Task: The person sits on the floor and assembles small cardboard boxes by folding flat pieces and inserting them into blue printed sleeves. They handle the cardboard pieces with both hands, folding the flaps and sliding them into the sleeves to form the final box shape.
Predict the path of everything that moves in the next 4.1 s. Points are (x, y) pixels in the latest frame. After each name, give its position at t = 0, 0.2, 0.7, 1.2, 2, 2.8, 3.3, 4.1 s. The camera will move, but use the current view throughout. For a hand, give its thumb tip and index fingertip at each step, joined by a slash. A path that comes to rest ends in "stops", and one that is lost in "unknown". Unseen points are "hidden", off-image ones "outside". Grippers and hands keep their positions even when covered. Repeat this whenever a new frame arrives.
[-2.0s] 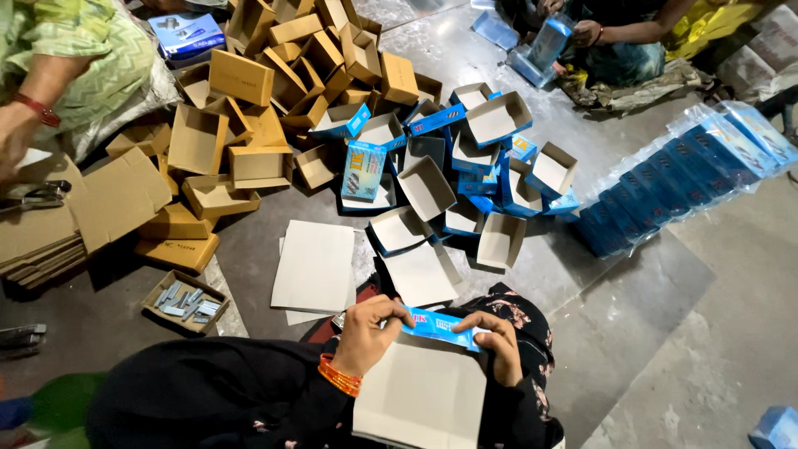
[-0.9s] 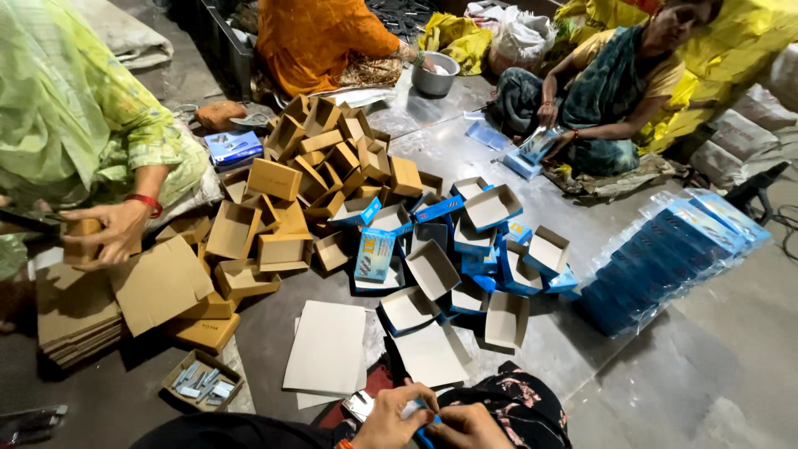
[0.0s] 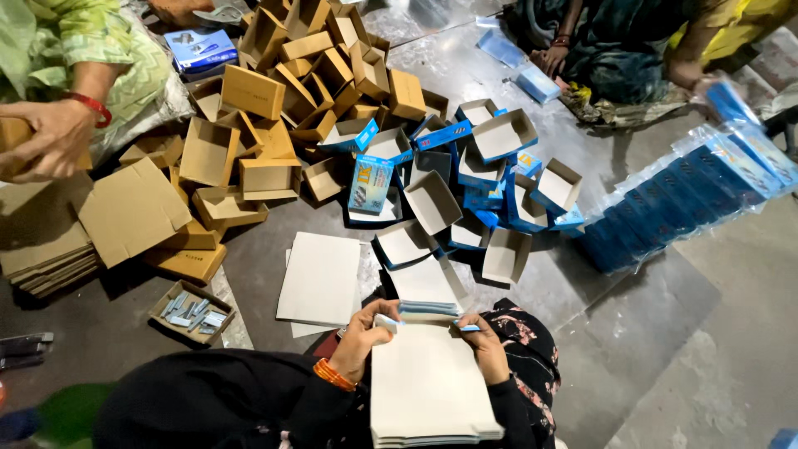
bunch of blue-and-white box blanks: (428, 377) (421, 378) (414, 359) (443, 288) (451, 286) (435, 292) (428, 292) (418, 327)
left hand: (388, 336)/(392, 322) (393, 341)/(409, 329) (384, 303)/(382, 283) (344, 301)/(345, 289) (414, 286)/(416, 291) (376, 314)/(391, 305) (371, 312)/(383, 308) (393, 313)/(393, 289)
right hand: (465, 332)/(461, 326) (456, 336)/(441, 328) (446, 337)/(454, 299) (472, 295)/(473, 275) (462, 306)/(456, 297) (449, 314)/(437, 309) (448, 315)/(443, 311) (456, 326)/(462, 294)

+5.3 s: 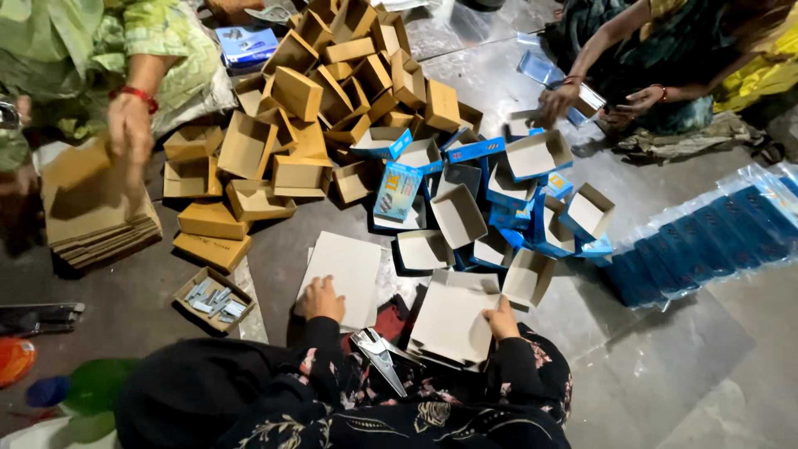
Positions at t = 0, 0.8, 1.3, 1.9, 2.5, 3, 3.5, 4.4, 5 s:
bunch of blue-and-white box blanks: (455, 318) (457, 311) (466, 315) (490, 325) stops
bunch of blue-and-white box blanks: (342, 278) (339, 283) (365, 266) (406, 307) (442, 320) (396, 335) (425, 324) (410, 310) (414, 297)
left hand: (346, 298)/(332, 277) (331, 302)/(309, 272) (337, 269)/(329, 257) (411, 325)/(404, 312) (435, 316)/(443, 305) (447, 324)/(428, 324) (425, 288)/(402, 290) (423, 300)/(418, 291) (410, 276)/(387, 243)
right hand: (482, 306)/(493, 288) (485, 294)/(500, 284) (472, 293)/(486, 277) (436, 322)/(442, 292) (462, 313)/(457, 301) (406, 354)/(416, 348) (452, 331)/(463, 334) (425, 314)/(437, 286) (424, 302)/(427, 288)

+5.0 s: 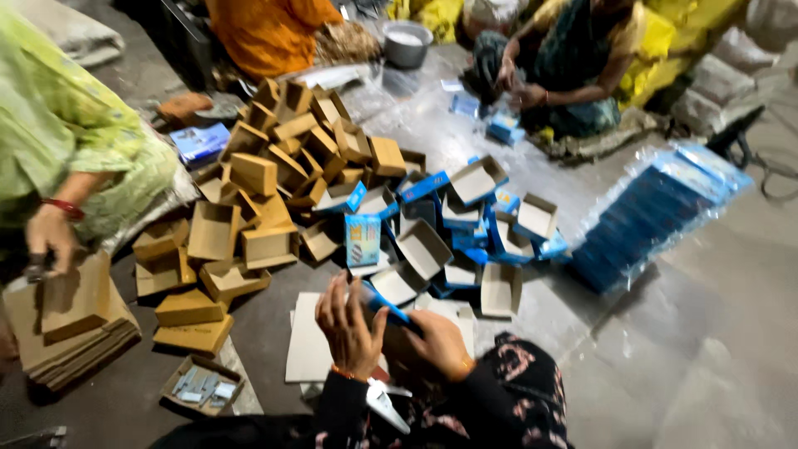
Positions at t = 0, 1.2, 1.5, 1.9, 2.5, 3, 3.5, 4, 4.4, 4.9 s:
bunch of blue-and-white box blanks: (389, 324) (378, 342) (423, 368) (430, 385) (427, 399) (427, 401) (432, 400) (436, 399) (431, 397) (434, 417)
left hand: (382, 307)/(354, 282) (354, 322)/(360, 307) (391, 345)/(399, 327) (390, 361)/(398, 305) (392, 346)/(399, 316) (391, 347)/(393, 339) (388, 343)/(393, 332) (378, 351)/(387, 352) (395, 350)/(392, 327) (398, 360)/(406, 355)
right hand: (404, 332)/(404, 317) (434, 375)/(425, 366) (454, 341)/(456, 316) (469, 365)/(468, 304) (460, 349)/(456, 327) (460, 351)/(457, 329) (471, 351)/(465, 325) (484, 350)/(484, 353) (463, 352)/(464, 325) (466, 360)/(456, 358)

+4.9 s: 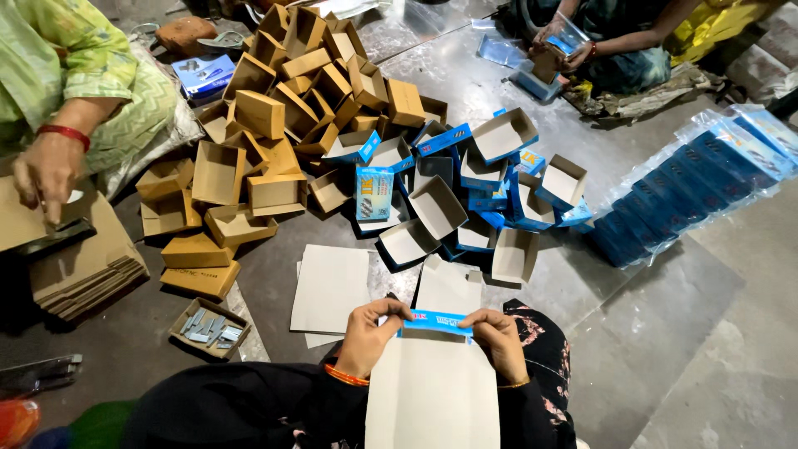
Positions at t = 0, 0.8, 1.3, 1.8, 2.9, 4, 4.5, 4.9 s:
bunch of blue-and-white box blanks: (434, 378) (437, 397) (444, 269) (432, 347) (435, 359) (429, 368) (434, 372) (436, 368)
left hand: (401, 320)/(410, 316) (432, 350)/(451, 338) (396, 290)/(354, 249) (393, 305)/(402, 286) (394, 317)/(401, 296) (399, 311)/(406, 308) (406, 314)/(408, 319) (405, 317)/(408, 309)
right hand: (472, 325)/(461, 321) (436, 363)/(431, 355) (476, 298)/(471, 308) (478, 318)/(471, 295) (489, 333)/(488, 303) (473, 348)/(469, 343) (482, 359)/(479, 355) (477, 340)/(468, 324)

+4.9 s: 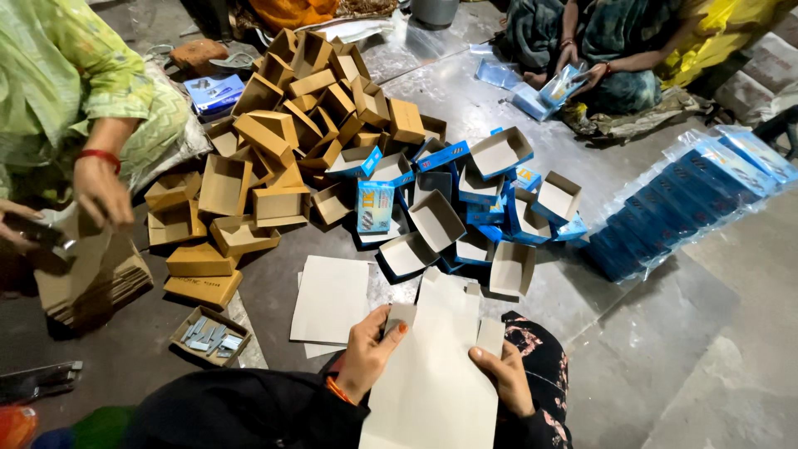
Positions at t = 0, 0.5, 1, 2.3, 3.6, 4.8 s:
bunch of blue-and-white box blanks: (434, 378) (440, 375) (428, 376) (436, 383) (433, 381) (440, 303)
left hand: (404, 327)/(406, 319) (390, 331)/(400, 331) (403, 329)/(402, 302) (431, 363)/(452, 346) (394, 328)/(399, 334) (330, 317)/(328, 305)
right hand: (474, 350)/(465, 336) (497, 343)/(493, 343) (467, 343)/(470, 317) (436, 370)/(442, 372) (466, 331)/(461, 332) (468, 296)/(473, 271)

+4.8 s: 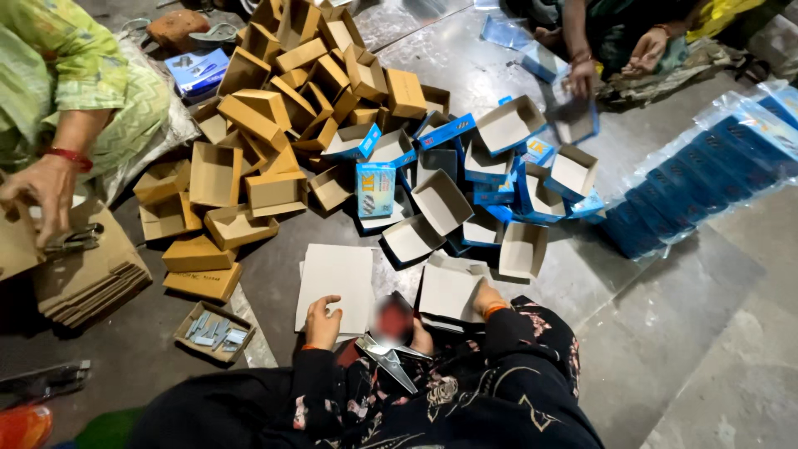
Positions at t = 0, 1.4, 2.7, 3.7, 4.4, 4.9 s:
bunch of blue-and-white box blanks: (454, 291) (468, 303) stops
bunch of blue-and-white box blanks: (337, 287) (333, 284) (408, 328) (400, 347) (431, 318) (403, 328)
left hand: (339, 308)/(337, 295) (321, 306)/(308, 283) (397, 323)/(404, 314) (400, 320)/(392, 326) (419, 314)/(409, 297) (419, 311)/(416, 306)
right hand: (483, 284)/(489, 257) (359, 346)/(347, 319) (453, 301)/(425, 299) (406, 349)/(406, 334) (468, 323)/(501, 283) (423, 349)/(428, 313)

